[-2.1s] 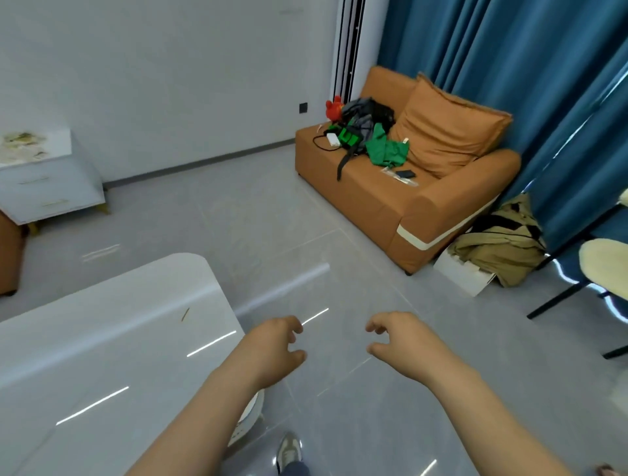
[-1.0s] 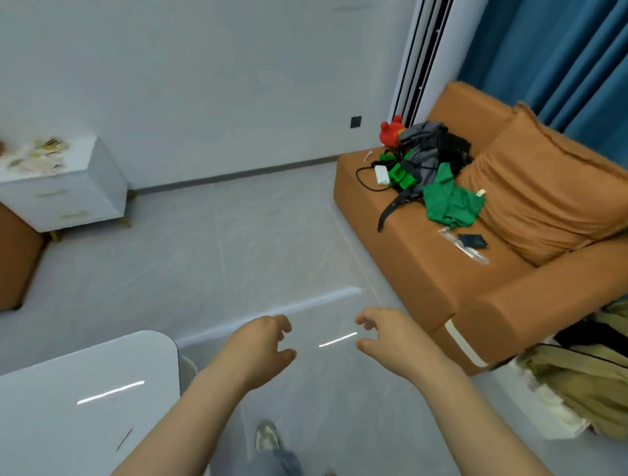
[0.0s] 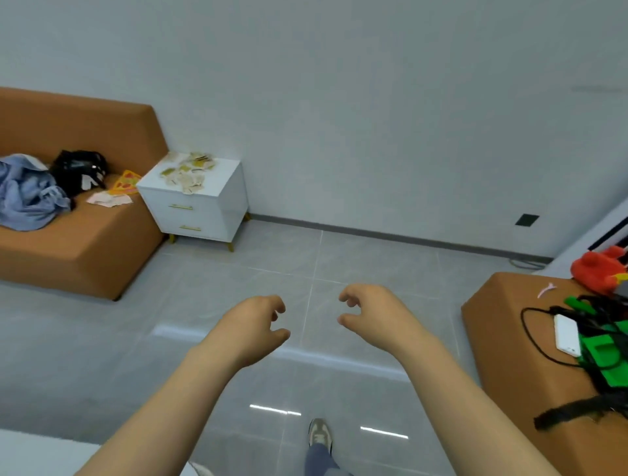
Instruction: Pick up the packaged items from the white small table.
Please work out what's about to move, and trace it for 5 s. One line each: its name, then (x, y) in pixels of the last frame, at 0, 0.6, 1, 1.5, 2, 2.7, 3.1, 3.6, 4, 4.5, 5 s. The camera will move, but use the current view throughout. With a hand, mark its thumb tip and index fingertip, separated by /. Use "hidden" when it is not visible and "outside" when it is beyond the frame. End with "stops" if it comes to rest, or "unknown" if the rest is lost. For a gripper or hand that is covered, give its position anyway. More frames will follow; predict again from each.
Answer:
bunch of beige printed packets: hidden hidden (188, 184) (188, 184) (188, 184) (188, 184) (188, 184) (188, 184) (189, 183) (200, 166) (198, 192)
left hand: (290, 328)/(286, 305) (244, 207)/(239, 199) (183, 160)/(180, 156) (160, 132)/(158, 130) (152, 118)/(151, 117) (133, 115)/(135, 116) (143, 138)/(140, 138) (164, 164)/(157, 165) (172, 171)/(163, 170) (172, 168)/(162, 165) (180, 176)/(174, 173)
right hand: (342, 314)/(339, 296) (280, 192)/(277, 185) (219, 152)/(219, 148) (196, 128)/(195, 126) (186, 111)/(186, 112) (170, 116)/(177, 118) (172, 136)/(185, 140) (181, 168)/(196, 170) (182, 178)/(205, 173) (197, 161)/(201, 161) (198, 183)/(205, 182)

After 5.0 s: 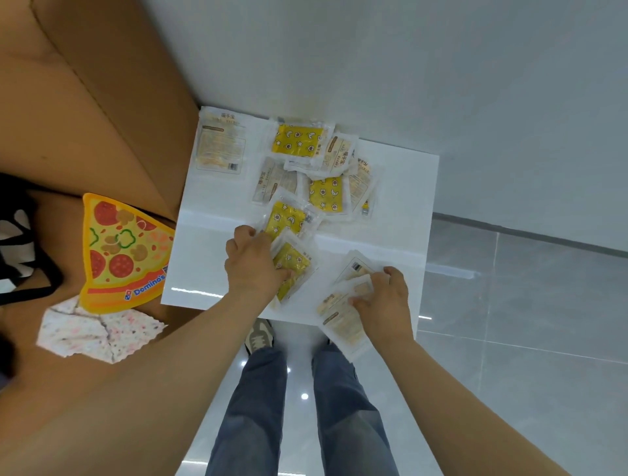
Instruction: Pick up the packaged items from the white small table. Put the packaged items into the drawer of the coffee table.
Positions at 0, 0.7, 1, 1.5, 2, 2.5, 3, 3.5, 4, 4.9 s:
bunch of yellow-faced packets: (289, 263) (276, 282) (284, 298) hidden hidden hidden hidden hidden hidden hidden
bunch of beige printed packets: (349, 307) (359, 296) (418, 294) hidden hidden hidden hidden hidden hidden hidden
left hand: (295, 271)/(267, 244) (286, 284)/(281, 279) (300, 289)/(297, 284) unknown
right hand: (355, 294)/(366, 276) (370, 277)/(381, 277) (444, 272)/(460, 270) unknown

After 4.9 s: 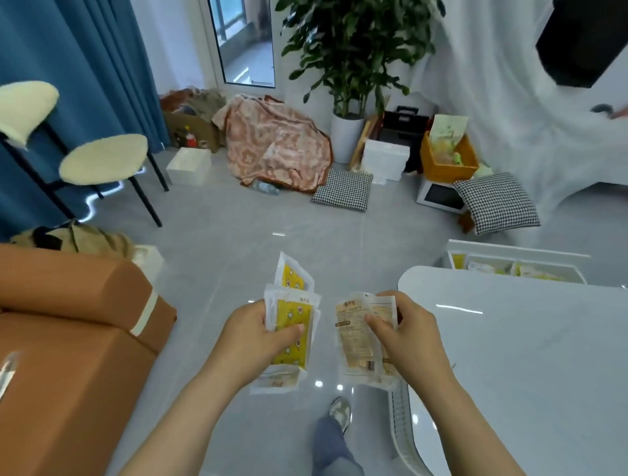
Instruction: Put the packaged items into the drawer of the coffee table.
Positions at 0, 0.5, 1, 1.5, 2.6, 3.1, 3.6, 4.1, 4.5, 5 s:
bunch of yellow-faced packets: (289, 326) (375, 209) (395, 150) (429, 128) (513, 114) (560, 139) (581, 167) (597, 189) (571, 213) (577, 220)
bunch of beige printed packets: (365, 338) (419, 240) (426, 191) (453, 171) (507, 162) (536, 191) (535, 207) (559, 220) stops
left hand: (302, 326)/(300, 324) (380, 215)/(380, 211) (400, 156)/(399, 154) (432, 131)/(430, 132) (515, 114)/(513, 122) (560, 143)/(561, 144) (580, 171)/(581, 175) (593, 193)/(595, 194) (570, 214)/(568, 223) (592, 219)/(596, 227)
right hand: (368, 314)/(371, 302) (430, 213)/(432, 206) (437, 165)/(440, 162) (466, 149)/(473, 144) (526, 149)/(532, 150) (555, 183)/(559, 186) (552, 204)/(552, 208) (549, 205)/(550, 216) (548, 203)/(546, 213) (556, 206)/(555, 218)

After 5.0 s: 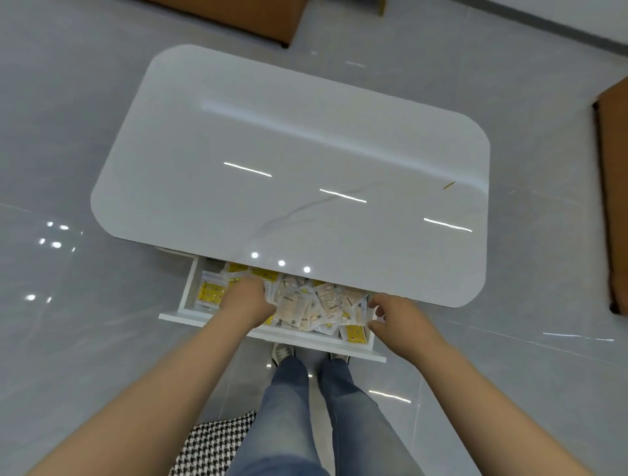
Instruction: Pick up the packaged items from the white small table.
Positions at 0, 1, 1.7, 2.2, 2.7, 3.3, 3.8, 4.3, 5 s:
left hand: (272, 305)/(262, 292) outside outside outside outside outside outside outside outside
right hand: (371, 318)/(367, 299) outside outside outside outside outside outside outside outside

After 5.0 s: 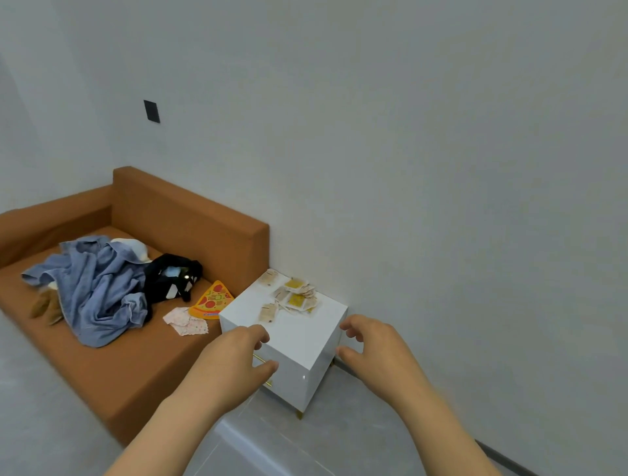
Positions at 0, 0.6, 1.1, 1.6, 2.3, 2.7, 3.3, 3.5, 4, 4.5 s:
bunch of white printed packets: (268, 313) (268, 313) (268, 313) (268, 313) (268, 313) (268, 313) (269, 288) (269, 290) (271, 288) (272, 285)
left hand: (279, 358)/(273, 333) (272, 255)/(267, 246) (267, 241)/(263, 237) (259, 251)/(258, 249) (271, 301)/(267, 295) (267, 316)/(265, 303) (269, 288)/(269, 280) stops
right hand: (340, 343)/(338, 318) (318, 251)/(318, 243) (308, 238)/(310, 235) (295, 250)/(301, 251) (299, 278)/(310, 283) (294, 283)/(312, 289) (296, 288)/(307, 291) (299, 289)/(308, 290) (294, 278)/(307, 289) (295, 280)/(303, 284)

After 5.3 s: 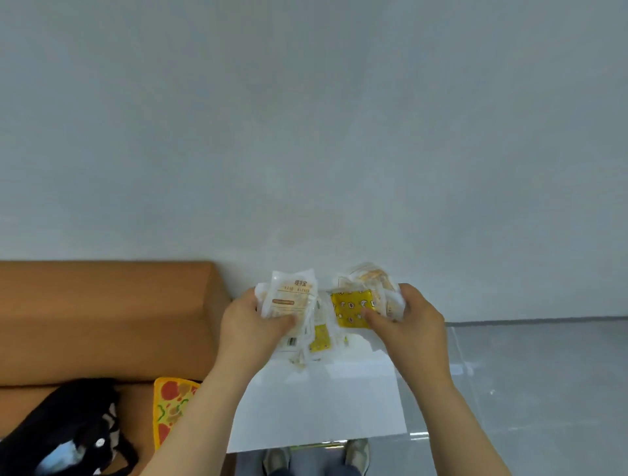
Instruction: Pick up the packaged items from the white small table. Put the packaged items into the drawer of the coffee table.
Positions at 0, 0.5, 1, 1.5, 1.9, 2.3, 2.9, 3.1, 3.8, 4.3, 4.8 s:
bunch of white printed packets: (291, 307) outside hidden hidden hidden hidden hidden hidden hidden hidden hidden
bunch of yellow and white packets: (363, 301) outside hidden hidden hidden hidden hidden hidden hidden hidden hidden
left hand: (293, 315)/(289, 300) outside unknown
right hand: (366, 310)/(380, 305) outside unknown

